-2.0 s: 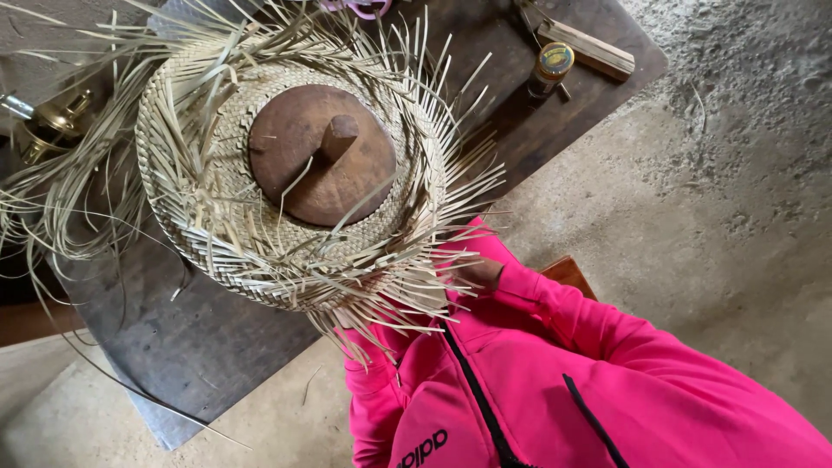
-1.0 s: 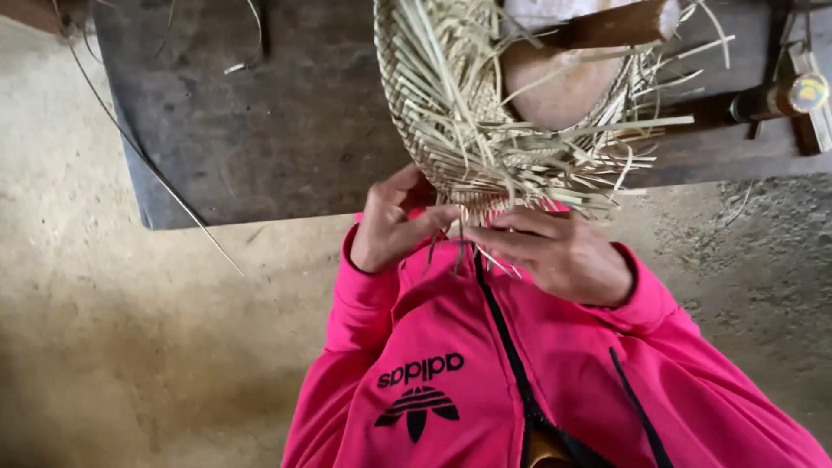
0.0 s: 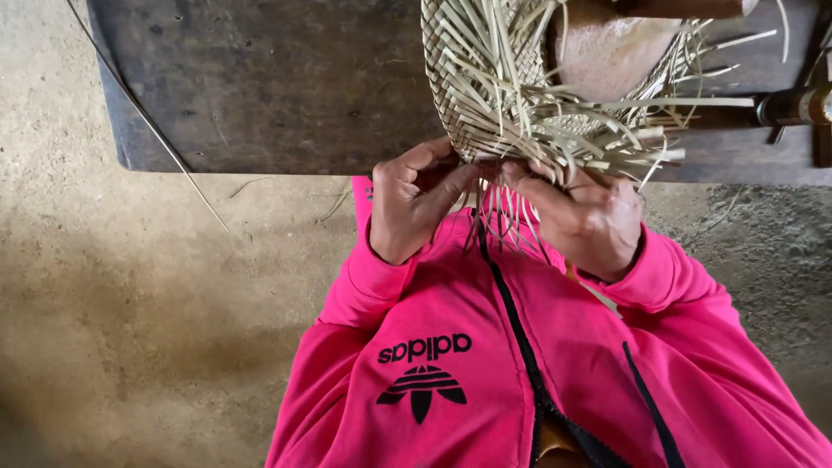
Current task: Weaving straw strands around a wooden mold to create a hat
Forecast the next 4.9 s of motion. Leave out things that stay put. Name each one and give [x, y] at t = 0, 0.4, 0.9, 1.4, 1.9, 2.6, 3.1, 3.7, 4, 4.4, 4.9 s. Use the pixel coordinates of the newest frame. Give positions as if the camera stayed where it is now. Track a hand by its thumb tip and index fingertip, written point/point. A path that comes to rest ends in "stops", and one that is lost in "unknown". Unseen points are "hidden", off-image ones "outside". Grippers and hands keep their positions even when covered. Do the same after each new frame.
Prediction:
left hand: [479, 168]/[470, 147] [480, 169]/[470, 171] [472, 168]/[468, 147] [466, 165]/[467, 148] [474, 169]/[477, 154] [461, 165]/[465, 152] [459, 167]/[462, 149] [470, 173]/[469, 146] [457, 178]/[458, 145] [452, 186]/[462, 183] [449, 192]/[445, 185]
right hand: [537, 174]/[502, 171] [530, 169]/[505, 174] [534, 183]/[495, 179] [527, 187]/[484, 181] [536, 189]/[504, 188] [521, 175]/[485, 176] [505, 181]/[488, 179] [525, 170]/[488, 177] [502, 169]/[485, 172] [497, 172]/[481, 170] [494, 172]/[479, 169]

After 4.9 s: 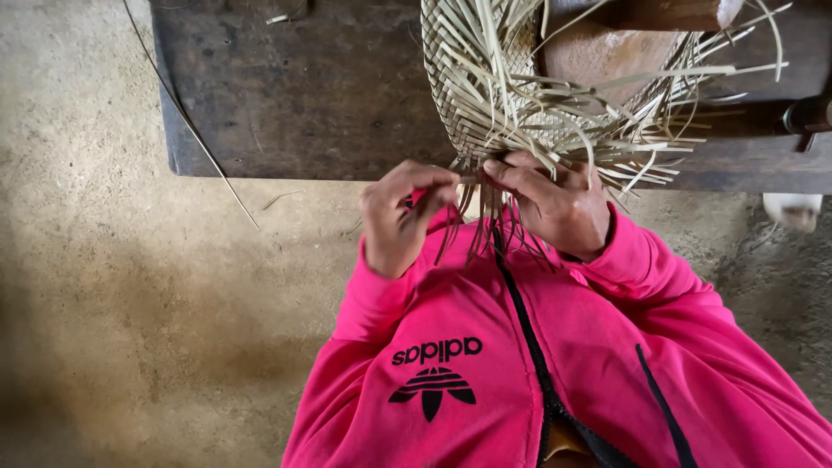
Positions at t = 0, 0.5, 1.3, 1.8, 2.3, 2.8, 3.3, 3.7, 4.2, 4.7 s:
partly woven straw hat: [533, 83] [555, 57] [584, 2] outside outside outside outside outside [554, 9] [532, 78]
left hand: [460, 192]/[457, 187] [442, 179]/[441, 179] [369, 240]/[351, 239] [385, 243]/[365, 242] [348, 243]/[340, 253] [268, 219]/[242, 216] [279, 175]/[235, 136] [443, 191]/[445, 192] [477, 195]/[476, 194] [420, 228]/[401, 237]
right hand: [503, 175]/[489, 172] [515, 177]/[493, 171] [508, 193]/[481, 167] [514, 187]/[484, 164] [506, 180]/[488, 161] [501, 182]/[479, 160] [525, 171]/[497, 153] [510, 187]/[491, 170] [513, 203]/[498, 179] [507, 183]/[488, 177]

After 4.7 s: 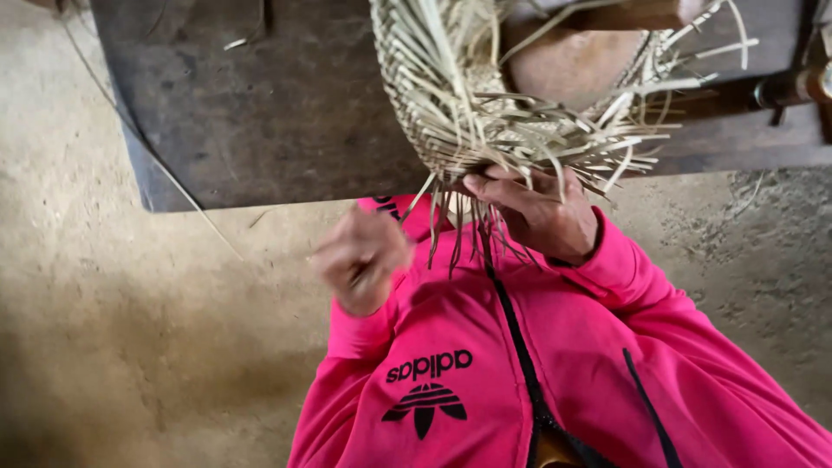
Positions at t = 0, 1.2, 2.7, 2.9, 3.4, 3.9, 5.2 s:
partly woven straw hat: [501, 91] [489, 88] outside outside outside outside [493, 96]
left hand: [403, 257]/[386, 265] [436, 183]/[434, 185] [436, 173]/[403, 142] [432, 175]/[403, 145] [432, 173]/[377, 148] [426, 175]/[357, 128] [437, 182]/[431, 186]
right hand: [488, 194]/[467, 192] [470, 190]/[457, 187] [503, 191]/[467, 186] [493, 187]/[468, 184] [499, 196]/[459, 171] [494, 191]/[444, 165] [510, 205]/[469, 192]

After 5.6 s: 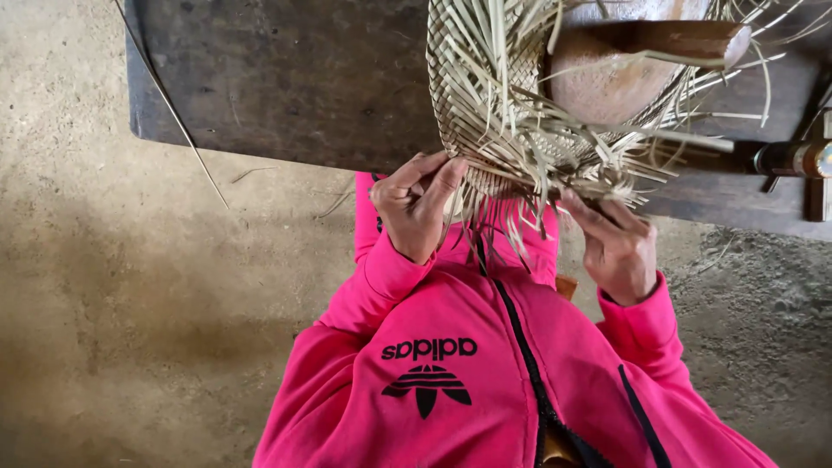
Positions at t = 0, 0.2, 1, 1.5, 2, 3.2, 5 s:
partly woven straw hat: [539, 94] [541, 93] [544, 91] [544, 88] [538, 84] [577, 12] outside
left hand: [459, 164]/[455, 163] [459, 168]/[454, 164] [464, 173]/[455, 156] [475, 168]/[463, 153] [474, 164]/[469, 163] [427, 179]/[427, 171] [314, 191]/[313, 203]
right hand: [587, 216]/[563, 205] [593, 217]/[570, 206] [525, 197]/[499, 188] [519, 195]/[491, 189] [516, 187]/[497, 186] [535, 212]/[493, 196] [489, 197]/[474, 171]

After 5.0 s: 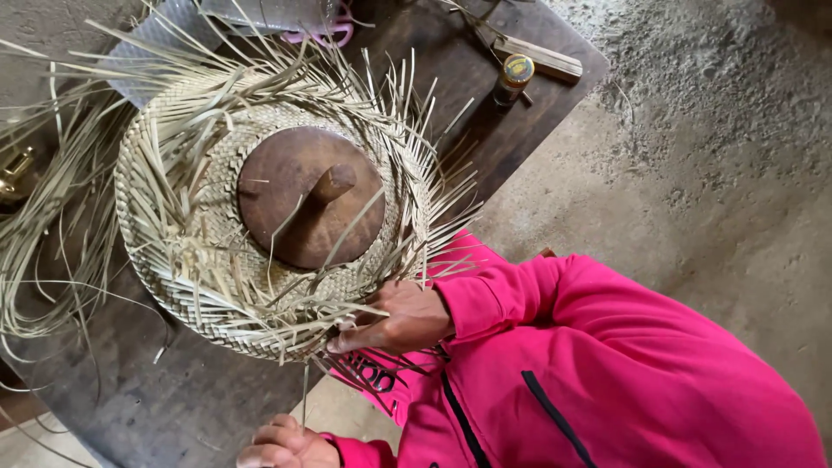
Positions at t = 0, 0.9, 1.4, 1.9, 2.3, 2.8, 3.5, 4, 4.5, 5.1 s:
partly woven straw hat: [276, 211] [275, 215] [303, 276] [296, 293] [285, 304] [292, 297] [277, 221] [281, 216] [279, 222] [304, 270]
left hand: [268, 464]/[282, 467] [318, 362]/[312, 369] [316, 365]/[314, 364] [307, 370]/[307, 371] [282, 373]/[274, 364] [300, 379]/[262, 376] [331, 353]/[277, 368] [321, 358]/[269, 372] [333, 342]/[332, 382] [324, 369]/[317, 360]
right hand: [361, 341]/[329, 346] [342, 337]/[322, 353] [359, 344]/[341, 347] [349, 343]/[349, 342] [322, 363]/[327, 359] [350, 343]/[330, 353] [376, 338]/[312, 355] [445, 276]/[415, 301] [429, 405]/[407, 462] [394, 354]/[373, 360]

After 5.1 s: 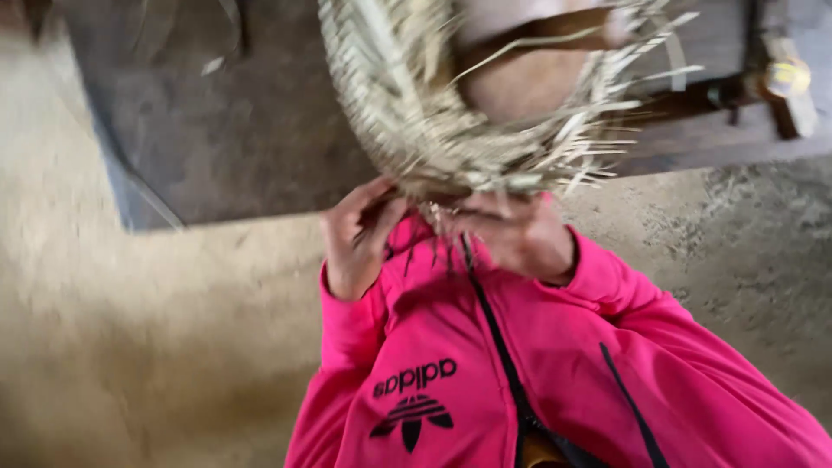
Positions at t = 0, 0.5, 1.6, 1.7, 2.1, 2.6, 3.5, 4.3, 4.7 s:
partly woven straw hat: [462, 94] [453, 114] [448, 109] [449, 110] [458, 107] [445, 111] [449, 115] [450, 111] [452, 107]
left hand: [404, 201]/[398, 188] [407, 200]/[397, 179] [406, 190]/[406, 176] [406, 189]/[403, 174] [420, 196]/[414, 189] [408, 205]/[403, 193] [412, 208]/[413, 193] [410, 208]/[415, 196] [388, 214]/[395, 190]
right hand: [473, 239]/[450, 229] [472, 205]/[451, 201] [482, 198]/[448, 203] [478, 198]/[447, 203] [481, 190]/[457, 199] [473, 196]/[438, 206] [477, 210]/[440, 218] [468, 186]/[437, 204] [454, 201]/[439, 205]

